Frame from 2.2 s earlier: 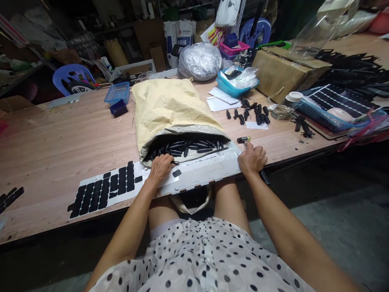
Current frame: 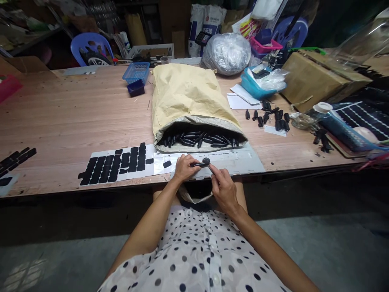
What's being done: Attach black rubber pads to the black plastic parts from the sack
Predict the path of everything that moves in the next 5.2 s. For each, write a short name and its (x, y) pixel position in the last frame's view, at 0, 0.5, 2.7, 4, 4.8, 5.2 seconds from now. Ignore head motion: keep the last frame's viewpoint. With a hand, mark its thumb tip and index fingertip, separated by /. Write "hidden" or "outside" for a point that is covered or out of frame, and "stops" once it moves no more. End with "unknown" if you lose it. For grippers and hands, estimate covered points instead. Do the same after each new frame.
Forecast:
small mallet with black and yellow head: (207, 164) (262, 147) (258, 145) (259, 145) (212, 164) (201, 168)
right hand: (214, 175)/(206, 165) (261, 159)/(260, 149) (257, 153)/(258, 147) (259, 153)/(259, 147) (219, 174)/(214, 164) (210, 177)/(202, 169)

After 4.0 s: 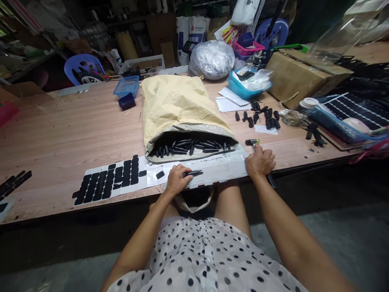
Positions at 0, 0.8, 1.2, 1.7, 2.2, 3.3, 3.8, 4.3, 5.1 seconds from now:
small mallet with black and yellow head: (253, 145) (207, 169) (196, 175) (207, 168) (261, 148) (257, 147) (257, 147) (256, 147) (194, 174)
left hand: (191, 176)/(192, 171) (194, 176)/(195, 172) (195, 174)/(196, 173) (194, 175)/(195, 171) (194, 175)/(193, 172) (163, 149)/(163, 147) (186, 172)/(187, 168) (193, 176)/(193, 172) (194, 174)/(195, 173)
right hand: (254, 154)/(254, 147) (214, 180)/(208, 170) (205, 183)/(197, 176) (214, 180)/(207, 171) (263, 158)/(261, 151) (257, 156)/(257, 149) (257, 156)/(258, 149) (257, 155)/(259, 148) (203, 183)/(195, 173)

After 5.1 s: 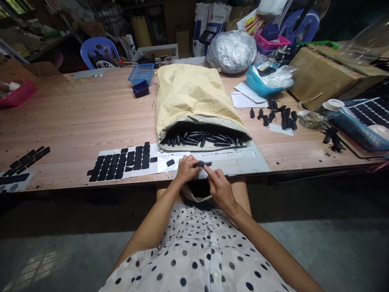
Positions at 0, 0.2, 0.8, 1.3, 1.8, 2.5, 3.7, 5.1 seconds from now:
small mallet with black and yellow head: (202, 165) (207, 164) (265, 145) (259, 145) (259, 145) (257, 145) (211, 163) (265, 145)
black tapered plastic part: (202, 164) (201, 165) (202, 164) (205, 190) hidden hidden hidden hidden
black tapered plastic part: hidden hidden hidden hidden hidden (202, 165) (203, 165) (203, 176)
left hand: (201, 167)/(202, 166) (201, 167)/(202, 165) (201, 167)/(201, 164) (201, 192)/(204, 188) (188, 149)/(192, 147) (200, 167)/(201, 165) (203, 168)/(203, 166) (205, 176)/(208, 173)
right hand: (211, 176)/(203, 165) (213, 174)/(205, 164) (264, 154)/(262, 147) (261, 152)/(259, 146) (259, 152)/(257, 146) (258, 152)/(257, 145) (215, 173)/(209, 164) (264, 153)/(264, 147)

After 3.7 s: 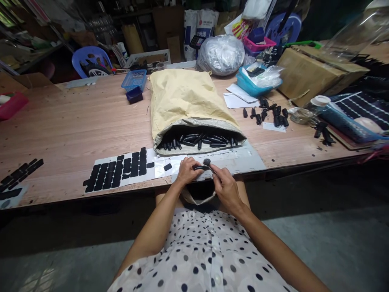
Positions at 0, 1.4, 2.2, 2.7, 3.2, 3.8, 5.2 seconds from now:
small mallet with black and yellow head: (208, 165) (260, 143) (260, 144) (260, 143) (259, 144) (222, 156) (259, 143)
black tapered plastic part: (201, 167) (202, 178) hidden hidden hidden hidden hidden
black tapered plastic part: hidden hidden (210, 160) (201, 165) (199, 166) (201, 165) (203, 167)
left hand: (201, 170)/(201, 168) (204, 178)/(206, 175) (208, 161)/(207, 160) (172, 141)/(175, 143) (196, 162)/(194, 160) (199, 168)/(199, 164) (202, 170)/(202, 167)
right hand: (213, 175)/(206, 165) (260, 151)/(259, 145) (259, 152)/(260, 146) (259, 151)/(259, 145) (258, 152)/(258, 146) (228, 164)/(223, 155) (258, 152)/(258, 145)

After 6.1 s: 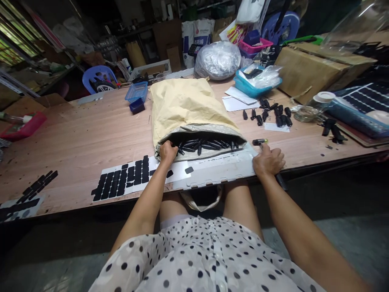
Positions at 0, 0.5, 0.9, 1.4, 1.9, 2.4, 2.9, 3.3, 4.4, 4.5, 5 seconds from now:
small mallet with black and yellow head: (261, 144) (261, 144) (261, 144) (268, 143) (220, 167) (214, 166) (211, 171) (213, 170) (224, 169) (224, 168) (218, 163)
black tapered plastic part: hidden (182, 155) (198, 170) (200, 170) stops
left hand: (175, 148)/(174, 145) (184, 154)/(179, 149) (199, 169)/(197, 169) (200, 173)/(202, 169) (203, 173)/(204, 169) (204, 171)/(205, 168) (207, 172)/(207, 170) (206, 172)/(207, 170) (201, 171)/(204, 167) (201, 171)/(204, 167) (203, 172)/(203, 165)
right hand: (261, 153)/(260, 146) (261, 152)/(260, 146) (261, 153)/(259, 146) (263, 156)/(264, 146) (224, 177)/(219, 168) (221, 176)/(213, 167) (221, 179)/(211, 170) (222, 180)/(212, 170) (228, 180)/(222, 170) (228, 180)/(221, 170) (222, 175)/(215, 164)

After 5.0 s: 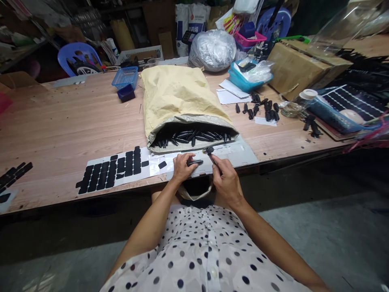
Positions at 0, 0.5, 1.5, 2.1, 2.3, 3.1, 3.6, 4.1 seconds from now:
small mallet with black and yellow head: (210, 154) (217, 151) (220, 159) (219, 159) (211, 161) (206, 161) (257, 137) (254, 138)
left hand: (195, 164)/(195, 157) (196, 165)/(196, 157) (194, 157)/(197, 163) (196, 164)/(197, 161) (197, 164)/(198, 161) (197, 166)/(199, 162) (200, 166)/(200, 163) (201, 192)/(204, 188)
right hand: (214, 166)/(208, 156) (221, 163)/(214, 153) (222, 169)/(219, 161) (221, 170)/(217, 162) (215, 171)/(209, 162) (213, 170)/(205, 162) (256, 147)/(254, 139) (252, 146)/(252, 140)

